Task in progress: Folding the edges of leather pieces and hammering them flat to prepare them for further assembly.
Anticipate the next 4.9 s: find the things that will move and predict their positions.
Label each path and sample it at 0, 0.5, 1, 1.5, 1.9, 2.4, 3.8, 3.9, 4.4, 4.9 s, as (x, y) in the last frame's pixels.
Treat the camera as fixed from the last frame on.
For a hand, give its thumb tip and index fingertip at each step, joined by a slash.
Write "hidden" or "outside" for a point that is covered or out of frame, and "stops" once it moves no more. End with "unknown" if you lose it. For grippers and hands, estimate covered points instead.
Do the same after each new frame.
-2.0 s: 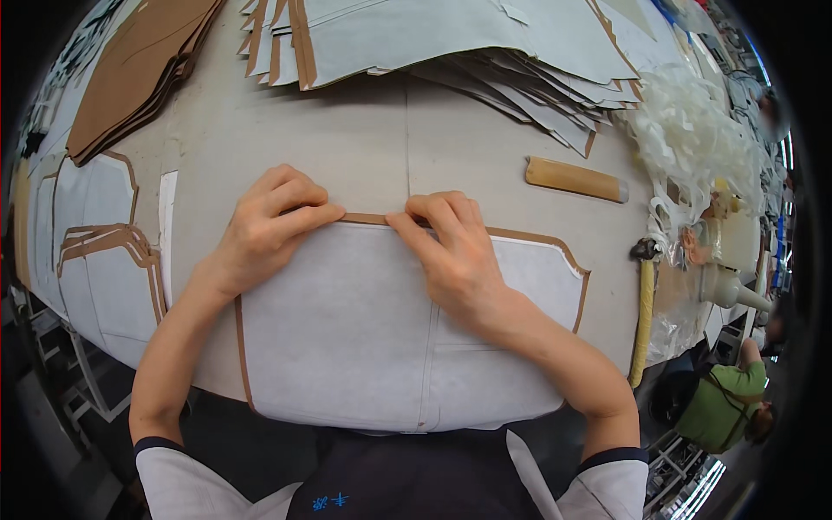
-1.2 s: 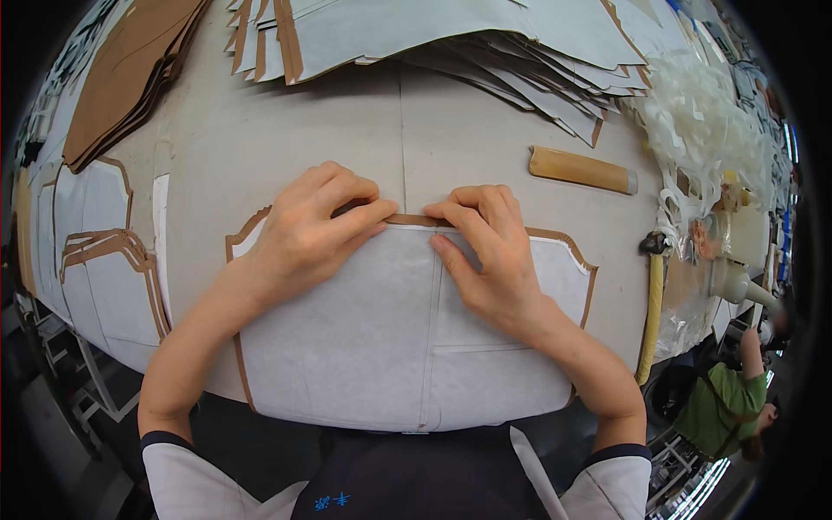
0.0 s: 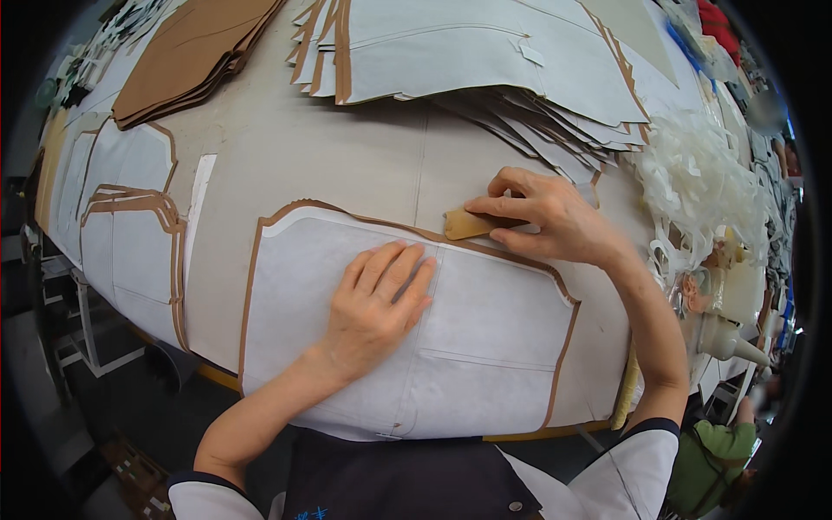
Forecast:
brown leather panel with white backing: (406, 333) (407, 331) (403, 329) (388, 328) (380, 325) (367, 335) (336, 367) (336, 365) (333, 359) (343, 359)
flat bamboo folding tool: (501, 218) (495, 187) (469, 170) (425, 163) (385, 157) (351, 160) (439, 163) stops
left hand: (417, 300)/(430, 264) (418, 307)/(431, 270) (420, 309)/(418, 261) (408, 303)/(398, 259) (387, 299)/(374, 254) (381, 307)/(361, 264) (279, 287)/(278, 265) (281, 286)/(279, 263) (276, 280)/(278, 253) (272, 274)/(273, 252)
right hand: (500, 233)/(473, 205) (482, 235)/(455, 219) (464, 222)/(440, 214) (427, 210)/(401, 203) (396, 201)/(363, 197) (366, 196)/(333, 194) (311, 251)/(304, 248) (314, 252)/(305, 248) (324, 266)/(301, 255) (320, 254)/(304, 248)

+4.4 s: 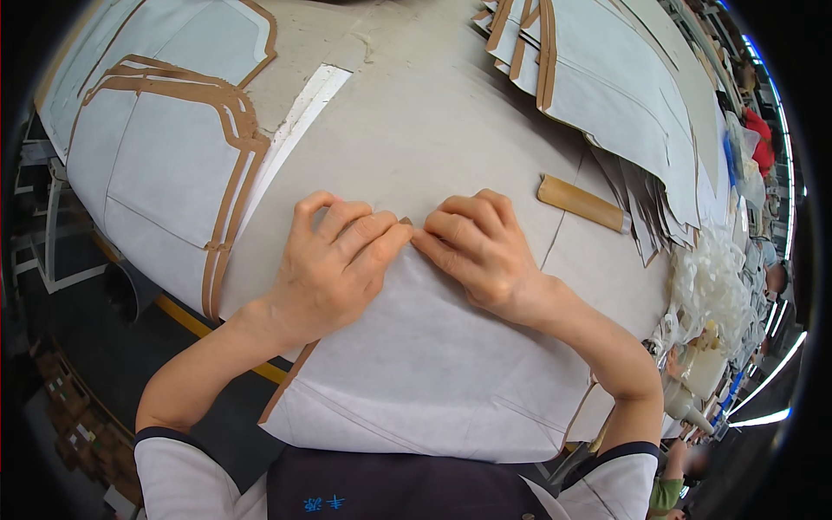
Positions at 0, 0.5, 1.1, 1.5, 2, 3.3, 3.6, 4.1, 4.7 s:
brown leather panel with white backing: (439, 361) (449, 363) (468, 358) (473, 357) (471, 357) (475, 349) stops
flat bamboo folding tool: (584, 204) (584, 204) (584, 204) (580, 224) (552, 204) (524, 162) (518, 158) (501, 146) (484, 140)
left hand: (374, 252)/(405, 227) (380, 246)/(400, 224) (378, 249)/(409, 229) (429, 286)/(451, 259) (425, 287)/(446, 261) (420, 290)/(445, 268) (419, 292)/(447, 267) (421, 292)/(446, 268) (432, 292)/(445, 267)
right hand: (438, 255)/(424, 236) (441, 241)/(432, 230) (543, 209)/(537, 173) (549, 235)/(545, 204) (524, 247)/(498, 230) (508, 240)/(478, 219) (500, 243)/(473, 223) (496, 237)/(479, 227) (484, 237)/(486, 225)

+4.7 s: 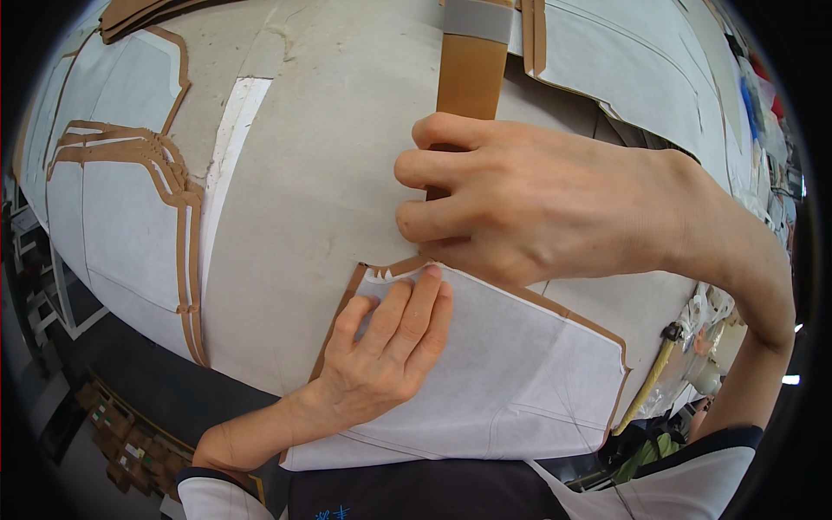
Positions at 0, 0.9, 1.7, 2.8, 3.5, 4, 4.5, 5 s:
brown leather panel with white backing: (471, 374) (469, 374) (480, 372) (461, 388) (464, 384) (480, 379) (483, 376) (487, 379)
flat bamboo folding tool: (462, 127) (570, 171) (629, 207) stops
hammer with yellow handle: (654, 374) (654, 374) (649, 370) (522, 337) (537, 343) (595, 355) (652, 360) (652, 358)
left hand: (423, 316)/(434, 289) (391, 297)/(395, 254) (389, 279)/(402, 252) (397, 295)/(414, 282) (396, 298)/(419, 286) (403, 303)/(427, 291) (509, 328)/(552, 312) (514, 321)/(556, 299)
right hand: (476, 254)/(476, 238) (520, 219)/(495, 205) (649, 350)/(666, 344) (477, 305)/(489, 246) (501, 311)/(520, 257) (569, 337)/(607, 300) (622, 346)/(645, 325) (546, 346)/(568, 313)

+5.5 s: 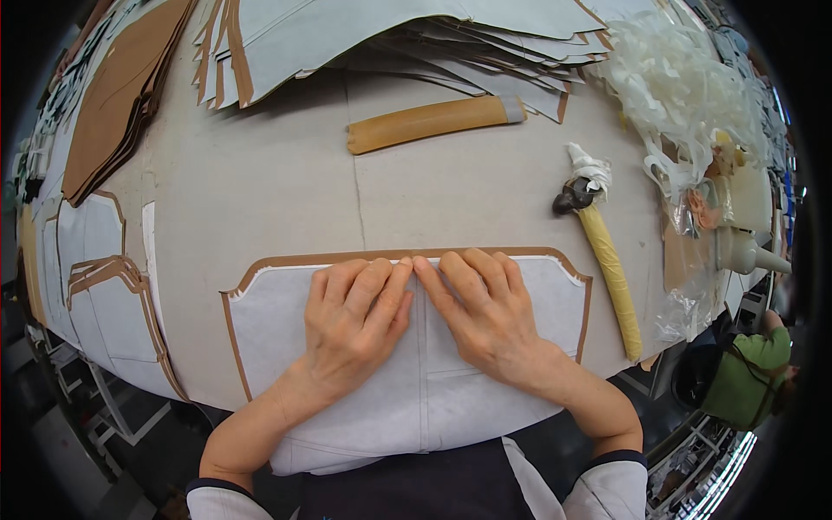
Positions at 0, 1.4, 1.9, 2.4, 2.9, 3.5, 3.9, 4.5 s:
hammer with yellow handle: (607, 260) (512, 302) (485, 308) (490, 303) (548, 304) (639, 320) (624, 322) (628, 319)
left hand: (399, 293)/(404, 265) (401, 287)/(411, 263) (403, 291)/(411, 267) (401, 292)/(409, 272) (393, 289)/(407, 273) (517, 302)/(544, 277) (514, 302)/(539, 277) (508, 301)/(532, 275)
right hand: (444, 307)/(426, 257) (475, 288)/(472, 225) (462, 296)/(456, 232) (453, 292)/(436, 226) (500, 284)/(499, 222) (588, 292)/(624, 242) (571, 284)/(598, 230) (566, 285)/(593, 231)

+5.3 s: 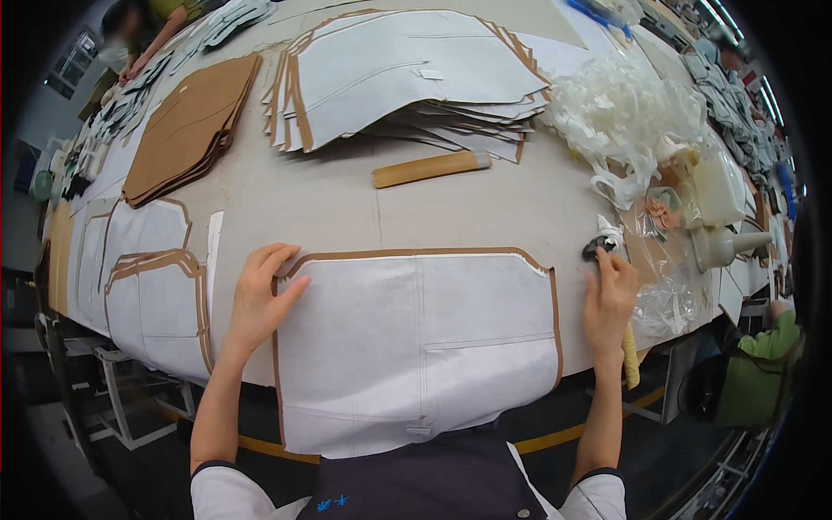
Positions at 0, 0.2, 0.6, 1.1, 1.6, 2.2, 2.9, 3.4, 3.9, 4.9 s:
brown leather panel with white backing: (419, 346) (416, 348) (397, 350) (290, 299) (359, 288) (354, 292) (354, 286) (351, 288) (351, 284) (166, 122)
left hand: (304, 280)/(298, 251) (310, 279)/(303, 257) (284, 295)/(276, 284) (125, 345)/(108, 332) (253, 380)/(245, 354) (240, 367)/(224, 341) (240, 318)/(229, 294) (237, 316)/(228, 293) (236, 300)/(233, 280) (109, 161)/(106, 158)
right hand: (586, 275)/(596, 247) (492, 268)/(485, 240) (491, 272)/(492, 255) (587, 306)/(582, 295) (522, 350)/(516, 319) (526, 336)/(523, 310) (403, 387)/(377, 382) (427, 386)/(407, 377) (520, 270)/(523, 258) (224, 74)/(229, 71)

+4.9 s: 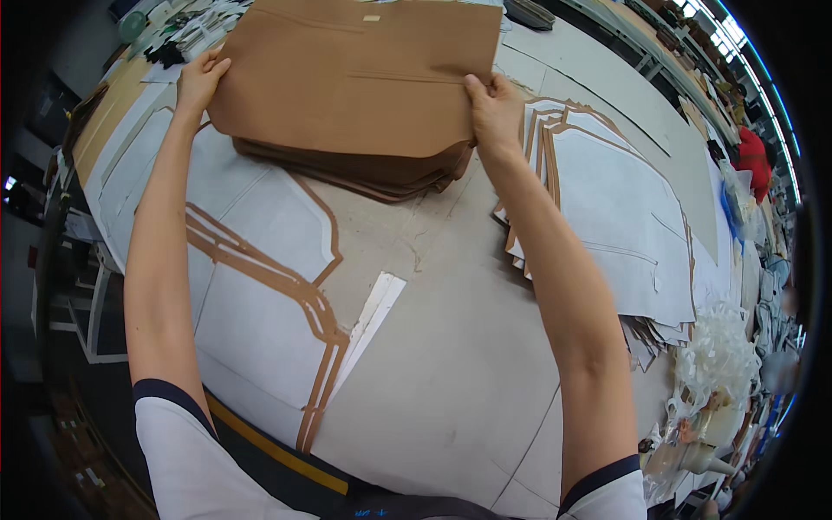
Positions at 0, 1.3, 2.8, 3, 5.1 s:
brown leather panel with white backing: (358, 75) (432, 145) stops
brown leather panel with white backing: (624, 221) (604, 212) (579, 304) (520, 393) (481, 418)
left hand: (235, 59)/(233, 52) (529, 290)/(541, 275) (508, 430)/(510, 339) (373, 437)/(381, 408) (489, 340)/(488, 311)
right hand: (469, 79)/(471, 78) (601, 302)/(608, 281) (687, 444)/(703, 432) (570, 515)/(577, 506) (599, 423)/(603, 412)

